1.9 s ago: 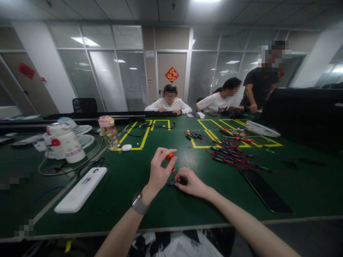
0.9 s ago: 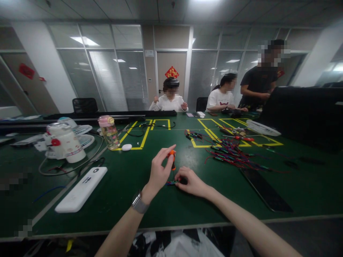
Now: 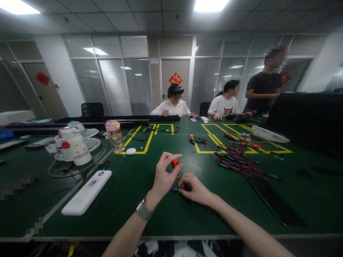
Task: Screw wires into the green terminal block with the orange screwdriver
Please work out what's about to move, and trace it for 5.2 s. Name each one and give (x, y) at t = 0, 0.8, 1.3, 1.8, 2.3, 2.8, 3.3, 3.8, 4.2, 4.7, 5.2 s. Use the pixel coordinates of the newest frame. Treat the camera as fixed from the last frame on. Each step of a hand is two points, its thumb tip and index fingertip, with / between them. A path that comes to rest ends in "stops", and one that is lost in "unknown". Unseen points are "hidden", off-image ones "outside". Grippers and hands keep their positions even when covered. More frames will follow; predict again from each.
left hand: (181, 163)/(182, 156) (178, 161)/(180, 152) (180, 163)/(181, 156) (175, 160)/(180, 151) (174, 160)/(181, 152) (176, 160)/(180, 149) (178, 162)/(183, 153) (182, 165)/(180, 150) (179, 162)/(181, 153) (181, 164)/(181, 154) (178, 161)/(181, 152)

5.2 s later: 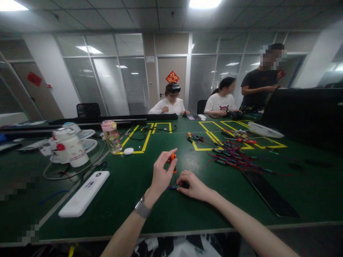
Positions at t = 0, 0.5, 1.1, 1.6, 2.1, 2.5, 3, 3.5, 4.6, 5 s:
left hand: (176, 159)/(178, 150) (175, 159)/(177, 149) (170, 155)/(170, 146) (174, 158)/(175, 149) (173, 158)/(175, 149) (176, 160)/(178, 150) (170, 157)/(175, 147) (176, 159)/(176, 148) (173, 159)/(176, 146) (171, 157)/(174, 146)

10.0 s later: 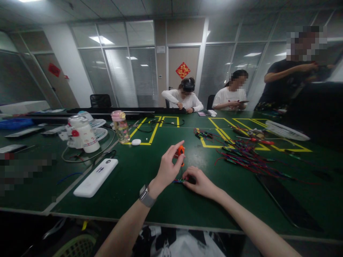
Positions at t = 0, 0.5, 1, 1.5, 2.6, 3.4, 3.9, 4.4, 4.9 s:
orange and black screwdriver: (182, 156) (173, 150) (176, 174) (179, 175) (168, 164) (168, 161) (169, 163) (170, 165) (172, 167)
green terminal block connector with wires: (182, 181) (181, 181) (186, 179) (187, 181) (192, 171) (183, 174) (184, 175) (187, 154) (192, 139)
left hand: (182, 155)/(184, 142) (175, 151)/(176, 138) (183, 177)/(183, 178) (183, 176)/(182, 176) (175, 169)/(175, 169) (176, 160)/(178, 160) (175, 161)/(180, 159) (176, 163)/(181, 160) (177, 165)/(184, 161)
right hand: (185, 183)/(184, 182) (186, 182)/(184, 182) (186, 182)/(187, 182) (186, 182)/(186, 180) (190, 171)/(188, 171) (185, 172)/(182, 173) (185, 178)/(182, 175) (188, 155)/(188, 155) (193, 141)/(193, 142)

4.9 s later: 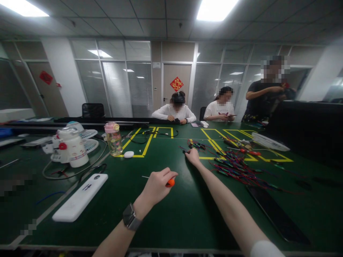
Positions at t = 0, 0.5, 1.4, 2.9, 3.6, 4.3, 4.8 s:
orange and black screwdriver: (166, 181) (169, 187) (173, 191) (171, 188) stops
green terminal block connector with wires: (185, 151) (190, 146) (193, 146) stops
green terminal block connector with wires: hidden hidden hidden (219, 158) (218, 150) (200, 153) (180, 172)
left hand: (171, 179)/(178, 175) (172, 185)/(180, 181) (173, 190)/(184, 186) (172, 189)/(183, 184) stops
right hand: (186, 153)/(187, 154) (190, 149)/(192, 149) (198, 141)/(197, 142) (221, 162)/(219, 162) (221, 153)/(219, 151) (203, 156)/(200, 155) (184, 175)/(181, 174)

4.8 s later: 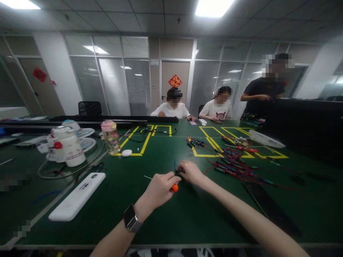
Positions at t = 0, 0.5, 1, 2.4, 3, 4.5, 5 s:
orange and black screwdriver: (169, 186) (169, 186) (167, 181) (164, 161) (167, 166) (171, 168) (172, 169)
green terminal block connector with wires: (178, 170) hidden hidden (171, 193) stops
left hand: (171, 184)/(180, 181) (172, 184)/(181, 182) (176, 183)/(177, 178) (165, 154)/(165, 151) (169, 160)/(169, 157) (173, 163)/(177, 154) (175, 165)/(178, 158)
right hand: (182, 172)/(179, 171) (175, 188)/(173, 190) (173, 194)/(172, 195) (178, 195)/(173, 194) (178, 195)/(174, 194) (175, 195)/(173, 194) (175, 195)/(174, 194)

